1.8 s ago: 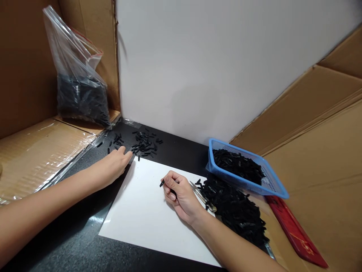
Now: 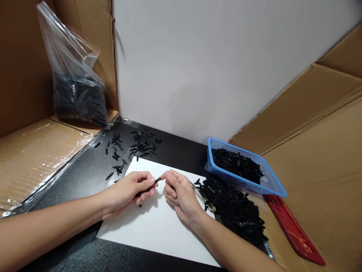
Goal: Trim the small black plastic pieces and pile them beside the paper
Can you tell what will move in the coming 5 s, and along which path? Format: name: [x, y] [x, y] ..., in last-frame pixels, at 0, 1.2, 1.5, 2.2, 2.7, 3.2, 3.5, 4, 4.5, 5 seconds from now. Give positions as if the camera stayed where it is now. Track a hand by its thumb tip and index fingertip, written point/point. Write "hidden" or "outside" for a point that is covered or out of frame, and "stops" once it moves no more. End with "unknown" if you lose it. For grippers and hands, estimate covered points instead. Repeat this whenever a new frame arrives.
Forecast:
small bunch of black plastic pieces: [141, 192] [141, 176] [141, 176] [143, 177] [145, 179] [151, 179] [148, 179] [143, 178] [148, 178] [152, 178]
left hand: [161, 177]/[152, 188] [159, 175]/[153, 178] [158, 173]/[152, 181] [159, 175]/[153, 179] [156, 181]/[158, 176] [162, 180]/[154, 184] [165, 187]/[152, 189] [153, 184]/[157, 179] [158, 172]/[156, 181] [157, 173]/[149, 180]
right hand: [163, 173]/[162, 181] [159, 177]/[162, 182] [159, 178]/[159, 177] [164, 172]/[166, 182] [161, 176]/[159, 176] [170, 169]/[168, 181] [158, 178]/[159, 181] [163, 176]/[160, 176] [165, 176]/[163, 177] [163, 173]/[163, 182]

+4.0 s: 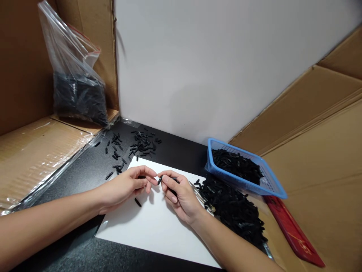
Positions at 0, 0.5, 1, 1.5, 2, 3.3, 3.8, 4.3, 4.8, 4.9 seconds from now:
handful of small black plastic pieces: [173, 190] [173, 191] [170, 191] [172, 182] [175, 182] [174, 186] [172, 191] [170, 185] [173, 184] [173, 187]
small bunch of black plastic pieces: [143, 178] [147, 178] [151, 178] hidden hidden [145, 176] [150, 177] [154, 186] stops
left hand: [153, 183]/[156, 178] [158, 172]/[156, 181] [157, 173]/[149, 179] [148, 181]/[153, 170] [154, 172]/[153, 172] [152, 179]/[156, 168] [161, 182]/[154, 189] [163, 192]/[153, 203] [150, 192]/[157, 184] [144, 192]/[156, 178]
right hand: [162, 176]/[159, 176] [164, 175]/[162, 177] [162, 172]/[163, 182] [159, 175]/[161, 182] [160, 177]/[159, 174] [161, 175]/[158, 175] [165, 172]/[162, 177] [157, 180]/[155, 183] [159, 177]/[161, 182] [161, 176]/[164, 181]

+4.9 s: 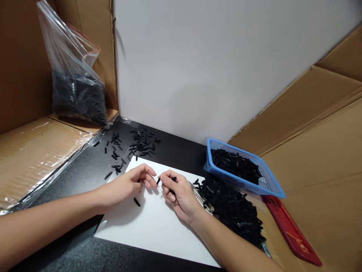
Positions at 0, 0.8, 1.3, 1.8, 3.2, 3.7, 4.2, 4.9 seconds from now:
handful of small black plastic pieces: [173, 187] [174, 189] [170, 184] [172, 185] [171, 186] [178, 180] [249, 152] hidden
loose pile of small black plastic pieces: [143, 141] [143, 141] [143, 141] [143, 141] [143, 141] [143, 141] [143, 141] [135, 144]
single small black plastic piece: [137, 202] [137, 202] [137, 202] [143, 194] hidden hidden hidden hidden
left hand: [143, 192]/[156, 178] [157, 183]/[158, 176] [159, 187]/[155, 180] [135, 189]/[136, 197] [125, 172]/[126, 170] [116, 176]/[120, 170] [125, 164]/[123, 163] [122, 144]/[119, 140]
right hand: [160, 176]/[163, 181] [167, 172]/[169, 183] [157, 180]/[158, 183] [159, 178]/[155, 176] [157, 182]/[158, 180] [167, 172]/[166, 172] [242, 149]/[241, 152] [146, 145]/[148, 135]

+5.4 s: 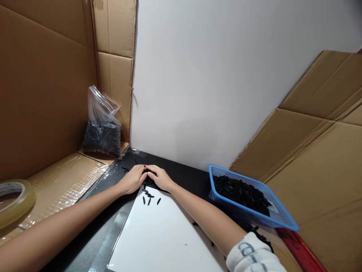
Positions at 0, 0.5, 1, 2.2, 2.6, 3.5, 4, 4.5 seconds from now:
loose pile of small black plastic pieces: [147, 181] [146, 206] [162, 219] stops
metal thread snips: [210, 227] [210, 227] [218, 226] [215, 219] stops
left hand: [147, 173]/[149, 170] [142, 181]/[145, 186] [150, 174]/[153, 177] [179, 209]/[183, 207] [179, 209]/[175, 211] [172, 203]/[176, 202] [177, 205]/[174, 202] [178, 213]/[175, 206]
right hand: [148, 173]/[142, 167] [153, 219]/[147, 201] [186, 207]/[184, 195] [183, 210]/[176, 207] [187, 204]/[183, 200] [183, 205]/[181, 203] [183, 205]/[181, 204] [178, 207]/[180, 213]

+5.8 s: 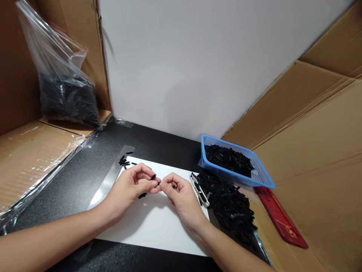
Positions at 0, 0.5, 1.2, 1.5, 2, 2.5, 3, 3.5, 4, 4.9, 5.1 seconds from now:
a few small black plastic pieces: [160, 184] [181, 186] [182, 186] [178, 185] [180, 188] [179, 191] [171, 192] [174, 193] [160, 183] [163, 179] [175, 183]
left hand: [160, 181]/[155, 178] [158, 174]/[158, 172] [159, 174]/[153, 180] [156, 178]/[145, 183] [161, 182]/[162, 184] [159, 175]/[158, 184] [154, 169]/[151, 179] [158, 176]/[154, 187] [131, 147]/[134, 144] [150, 183]/[153, 186] [158, 176]/[157, 173]
right hand: [161, 181]/[162, 188] [165, 182]/[162, 179] [165, 182]/[166, 182] [166, 181]/[169, 186] [165, 184]/[167, 189] [163, 185]/[165, 191] [168, 176]/[167, 184] [154, 190]/[153, 189] [164, 181]/[162, 182] [167, 178]/[165, 176] [174, 173]/[175, 182]

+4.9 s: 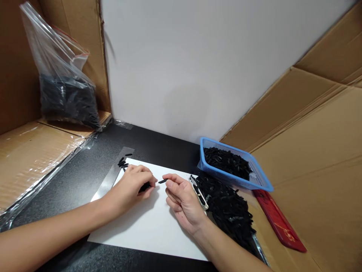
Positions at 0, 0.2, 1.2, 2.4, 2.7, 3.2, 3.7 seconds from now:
a few small black plastic pieces: [163, 181] [174, 185] [166, 184] [173, 190] [169, 188] [161, 184] [162, 182]
left hand: [150, 185]/[152, 188] [157, 178]/[156, 175] [144, 189]/[148, 193] [156, 178]/[150, 181] [159, 179]/[156, 179] [156, 175]/[156, 181] [157, 176]/[156, 181]
right hand: [166, 181]/[164, 178] [173, 175]/[174, 184] [168, 179]/[165, 181] [167, 178]/[171, 183] [161, 180]/[159, 181] [162, 181]/[162, 183] [164, 181]/[161, 177]

